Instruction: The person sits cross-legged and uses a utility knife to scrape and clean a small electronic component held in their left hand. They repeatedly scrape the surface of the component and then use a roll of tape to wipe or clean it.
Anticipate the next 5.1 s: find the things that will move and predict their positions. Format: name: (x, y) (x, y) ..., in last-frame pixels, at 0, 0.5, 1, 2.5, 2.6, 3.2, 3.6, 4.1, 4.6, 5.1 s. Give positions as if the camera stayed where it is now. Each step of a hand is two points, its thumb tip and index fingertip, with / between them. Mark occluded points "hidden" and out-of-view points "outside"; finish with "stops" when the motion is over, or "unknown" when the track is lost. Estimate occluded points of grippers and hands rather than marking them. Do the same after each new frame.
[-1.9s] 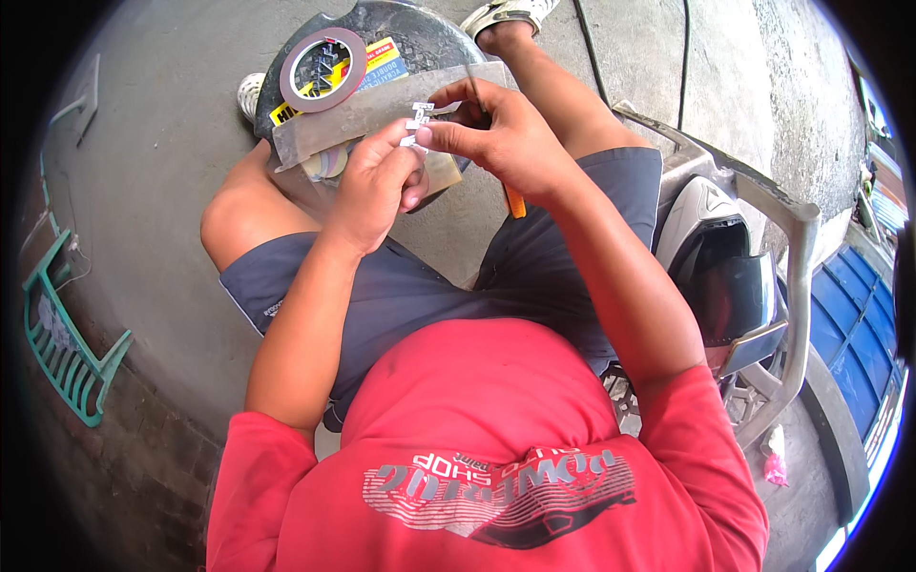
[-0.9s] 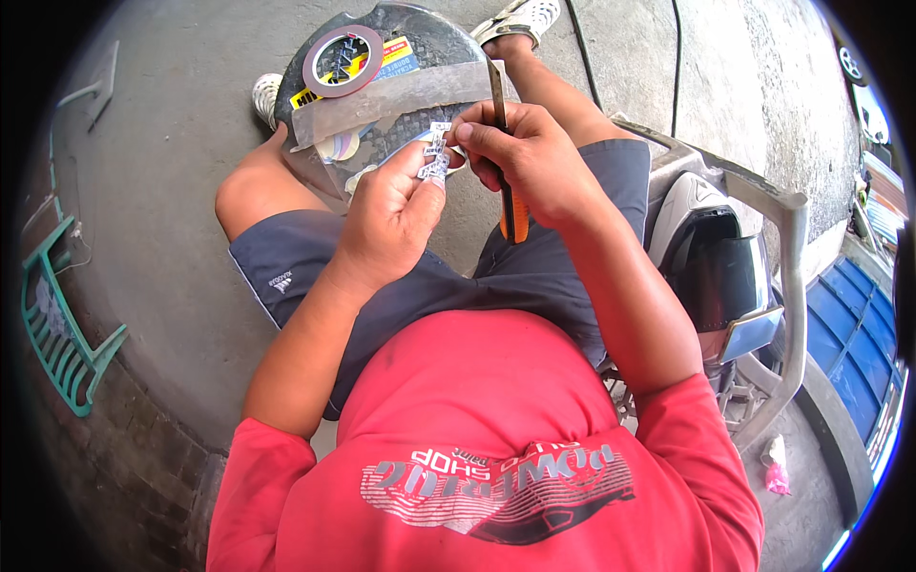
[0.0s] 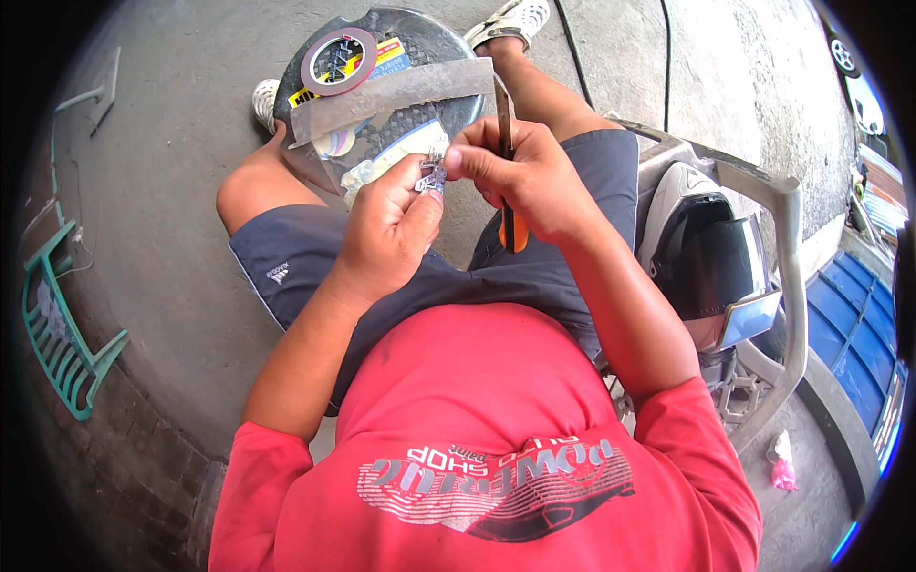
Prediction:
small chrome emblem: (431, 173) (444, 178) (445, 193) (432, 192) (432, 192) (433, 197) (431, 196) (432, 188) (440, 200) (447, 216)
yellow utility knife: (510, 179) (509, 184) (507, 189) (500, 188) (500, 188) (497, 211) (496, 207) (498, 198) (535, 193) (536, 188)
left hand: (437, 197)/(450, 188) (442, 203)/(459, 185) (444, 218)/(473, 210) (433, 221)/(451, 183) (432, 220)/(448, 180) (434, 224)/(459, 175) (427, 223)/(459, 180) (425, 217)/(462, 176) (431, 229)/(464, 187) (438, 244)/(468, 200)
right hand: (450, 151)/(464, 167) (466, 142)/(477, 175) (440, 177)/(446, 171) (485, 169)/(496, 185) (481, 182)/(503, 194) (467, 217)/(485, 214) (466, 210)/(481, 203) (464, 203)/(481, 199) (453, 189)/(474, 177) (482, 151)/(493, 180)

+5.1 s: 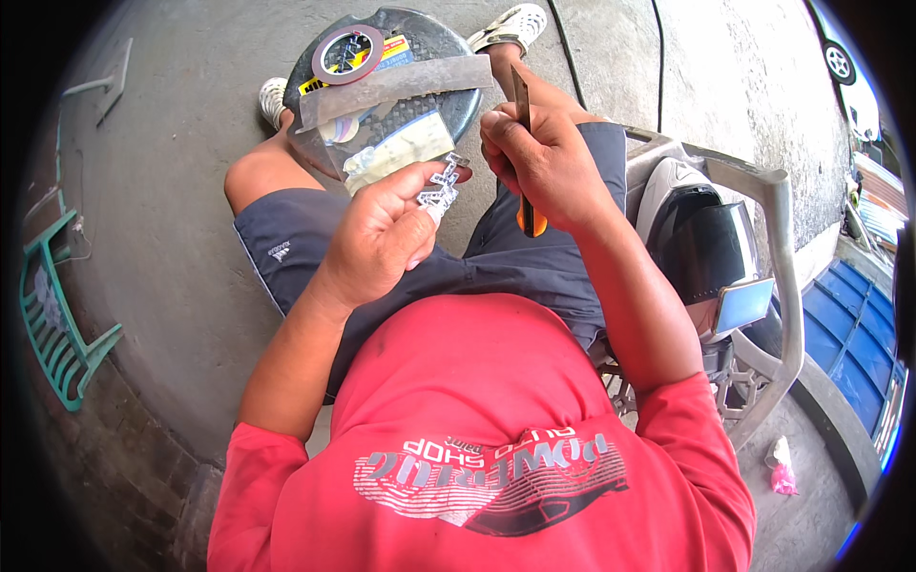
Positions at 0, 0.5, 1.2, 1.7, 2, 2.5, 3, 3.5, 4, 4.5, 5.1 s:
small chrome emblem: (442, 187) (444, 188) (438, 169) (442, 176) (443, 186) (439, 176) (427, 144) (424, 147) (420, 145) (415, 144) (416, 173)
yellow utility knife: (527, 164) (516, 174) (515, 176) (527, 176) (527, 180) (528, 184) (508, 222) (475, 232) (475, 227) (481, 228) (475, 240)
left hand: (433, 211)/(462, 175) (428, 207)/(465, 189) (444, 185)/(451, 203) (457, 194)/(456, 182) (445, 207)/(469, 189) (433, 190)/(445, 168) (416, 145)/(422, 121) (395, 99)/(415, 128) (397, 106)/(407, 129) (393, 108)/(409, 141) (435, 194)/(452, 180)
right hand: (477, 129)/(486, 157) (466, 125)/(468, 162) (459, 153)/(469, 171) (474, 147)/(484, 169) (473, 151)/(481, 172) (476, 151)/(483, 175) (467, 178)/(459, 197) (428, 203)/(425, 220) (428, 197)/(423, 215) (435, 194)/(429, 213) (449, 230)/(431, 237)

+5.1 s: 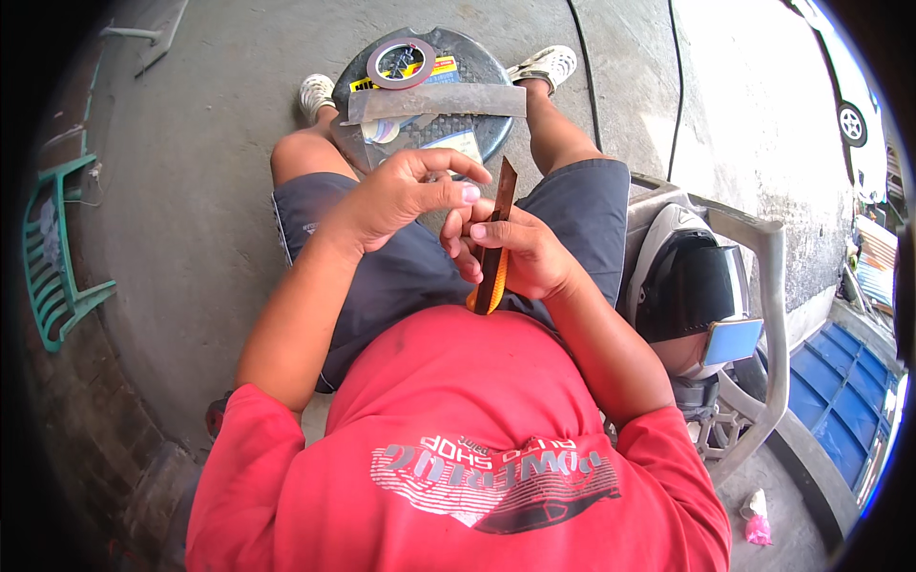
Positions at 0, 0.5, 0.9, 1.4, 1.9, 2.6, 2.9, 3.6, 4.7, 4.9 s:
small chrome emblem: (452, 177) (345, 102) hidden hidden hidden (391, 58) stops
yellow utility knife: (495, 246) (508, 234) (497, 246) (457, 146) (429, 143) stops
roll of red-backed gray tape: (401, 63) (401, 63) (401, 63) (401, 68) (385, 74) (459, 182) (460, 197) (445, 179) (477, 236) (479, 241)
left hand: (469, 196)/(483, 189) (348, 54)/(359, 76) (381, 87)/(373, 72) (381, 97)/(390, 82) (346, 89)/(362, 76) (408, 193)/(417, 185) (408, 206)/(413, 197) (384, 193)/(394, 184) (457, 225)/(455, 212) (452, 225)/(453, 212)
right hand: (476, 230)/(457, 235) (482, 216)/(460, 211) (478, 248)/(473, 210) (417, 165)/(406, 139) (471, 143)/(482, 152) (504, 167)/(481, 160) (504, 178)/(484, 163) (512, 239)/(499, 179) (506, 228)/(494, 209) (503, 232)/(489, 221)

